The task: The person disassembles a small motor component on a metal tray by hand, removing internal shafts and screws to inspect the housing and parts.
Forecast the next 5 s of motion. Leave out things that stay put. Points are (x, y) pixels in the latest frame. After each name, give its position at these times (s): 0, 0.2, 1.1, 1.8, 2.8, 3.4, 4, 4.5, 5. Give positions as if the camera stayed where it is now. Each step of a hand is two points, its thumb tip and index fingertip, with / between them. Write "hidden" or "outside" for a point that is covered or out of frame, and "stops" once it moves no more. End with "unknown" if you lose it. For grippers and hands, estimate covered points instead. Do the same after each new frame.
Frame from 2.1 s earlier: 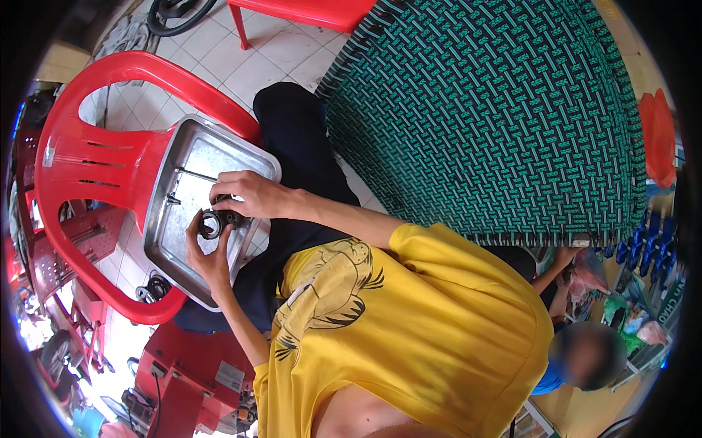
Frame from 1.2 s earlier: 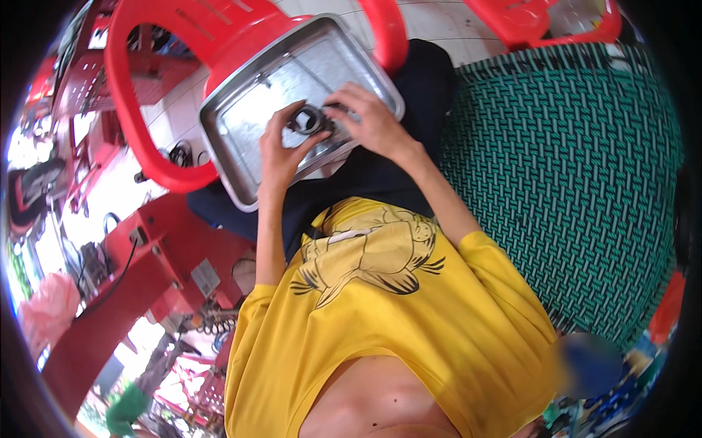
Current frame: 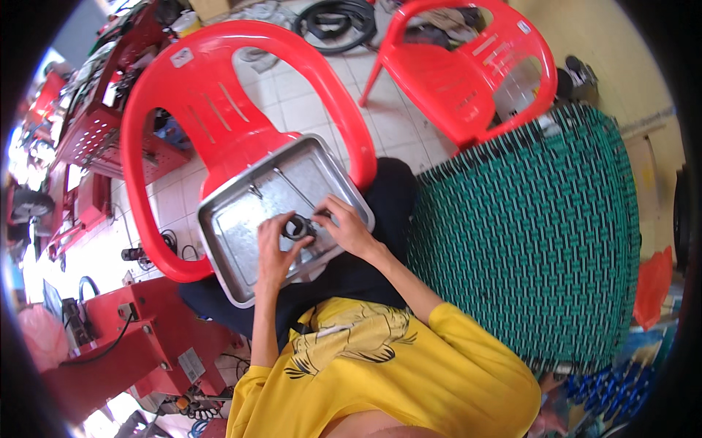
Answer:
right hand: (316, 219)/(319, 212) (321, 219)/(324, 212) (323, 211)/(324, 204) (316, 204)/(322, 202) (323, 211)/(324, 203) (318, 203)/(324, 198) (317, 205)/(323, 201) stops

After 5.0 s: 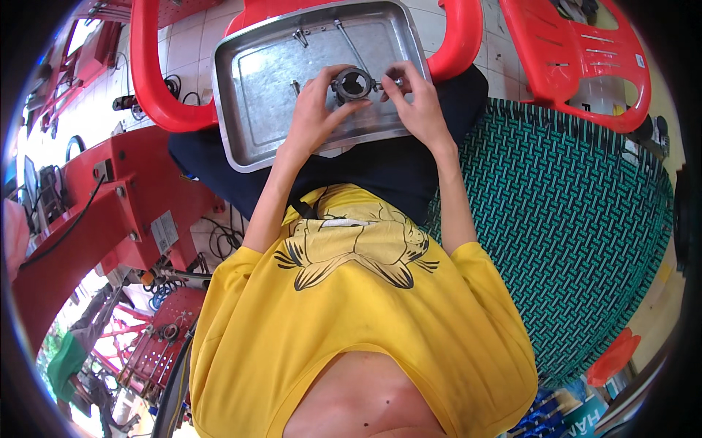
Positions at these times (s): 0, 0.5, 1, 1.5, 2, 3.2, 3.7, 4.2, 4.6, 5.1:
right hand: (383, 75)/(384, 80) (394, 75)/(395, 83) (397, 75)/(399, 84) (396, 80)/(399, 87) (394, 80)/(396, 89) (395, 83)/(391, 95) stops

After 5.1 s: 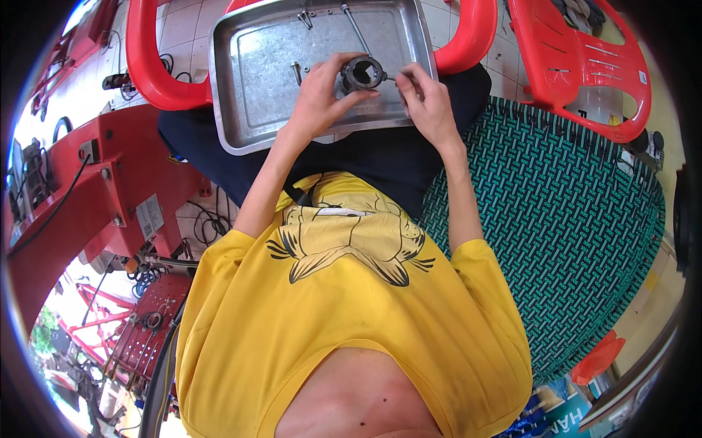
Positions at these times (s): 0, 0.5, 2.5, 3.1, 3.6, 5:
right hand: (400, 70)/(396, 83) (396, 69)/(398, 84) (387, 87)/(396, 74) (389, 85)/(395, 76) (390, 81)/(394, 76) (385, 85)/(391, 75)

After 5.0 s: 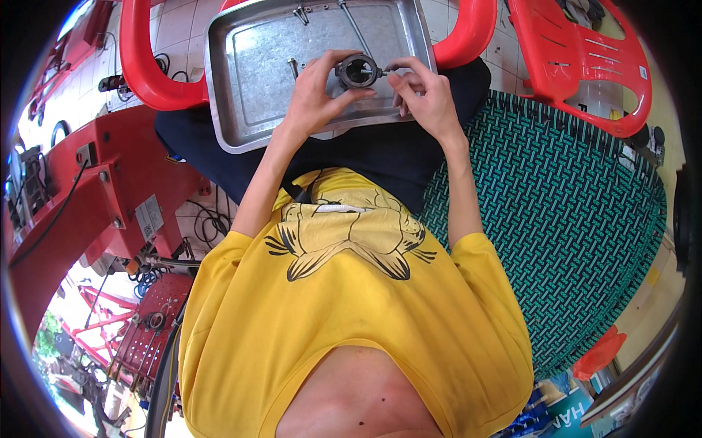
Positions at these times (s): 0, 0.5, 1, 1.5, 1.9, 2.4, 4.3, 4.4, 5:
short steel bolt: (387, 73) (386, 73) (384, 67) (378, 56) (387, 66) (389, 67) hidden hidden (393, 70)
short steel bolt: (294, 69) (294, 69) (294, 69) (294, 69) (294, 69) (294, 69) (322, 62) (324, 66) (329, 66)
left hand: (364, 91)/(355, 55) (366, 90)/(356, 55) (366, 90)/(352, 53) (360, 91)/(347, 58) (361, 92)/(355, 54) (359, 90)/(357, 53) (311, 54)/(314, 49) (315, 56)/(316, 50) (321, 66)/(315, 61)
right hand: (384, 81)/(390, 71) (389, 73)/(388, 75) (387, 68)/(392, 59) (360, 84)/(375, 49) (381, 63)/(386, 65) (389, 63)/(387, 61) (349, 85)/(373, 50) (348, 87)/(371, 50) (354, 84)/(374, 52)

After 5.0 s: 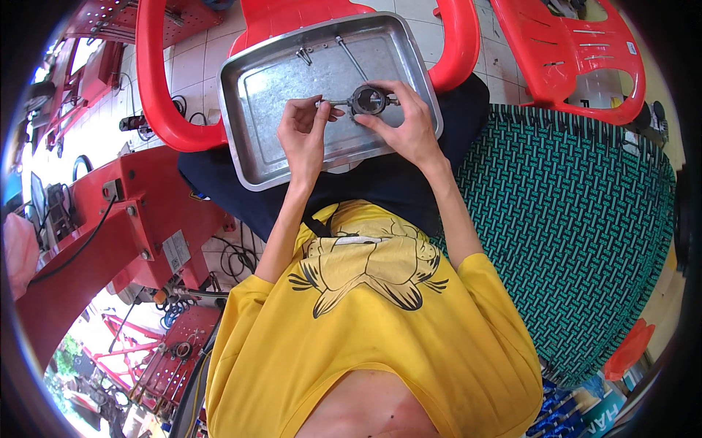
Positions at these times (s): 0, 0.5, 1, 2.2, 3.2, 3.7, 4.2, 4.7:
short steel bolt: (393, 101) (395, 101) (394, 100) (374, 84) (378, 90) (380, 91) (358, 82) (352, 90)
short steel bolt: (335, 103) (334, 101) (333, 103) (351, 76) (359, 82) (358, 84) (349, 98) (339, 112)
left hand: (327, 105)/(320, 100) (328, 106)/(323, 102) (327, 110)/(321, 103) (331, 71)/(343, 81) (339, 76)/(351, 87) (339, 77)/(351, 89) (339, 94)/(336, 94) (347, 113)/(333, 110)
right hand: (358, 119)/(372, 85) (358, 118)/(374, 85) (357, 118)/(372, 85) (361, 120)/(361, 68) (373, 85)/(375, 82) (380, 79)/(382, 87) (352, 97)/(359, 84) (346, 99)/(352, 89)

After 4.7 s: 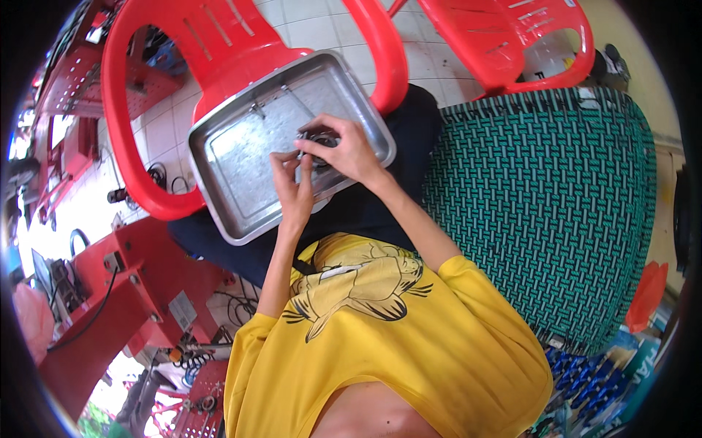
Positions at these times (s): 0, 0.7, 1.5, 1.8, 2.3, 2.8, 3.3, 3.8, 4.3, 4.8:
dark cylindrical motor housing: (320, 147) (335, 163) (300, 144) (303, 147) stops
short steel bolt: (303, 136) (313, 169) hidden hidden hidden hidden hidden hidden hidden hidden
short steel bolt: (299, 157) (354, 123) (329, 127) (332, 129) stops
left hand: (305, 157)/(293, 157) (337, 176)/(330, 141) (307, 157)/(293, 130) (318, 162)/(295, 132) stops
right hand: (298, 146)/(302, 134) (359, 105)/(351, 115) (324, 131)/(322, 125) (327, 134)/(323, 122) (324, 133)/(321, 124) (328, 135)/(324, 125) (331, 135)/(327, 123) (327, 133)/(323, 124) (323, 134)/(324, 124) (320, 131)/(329, 131)

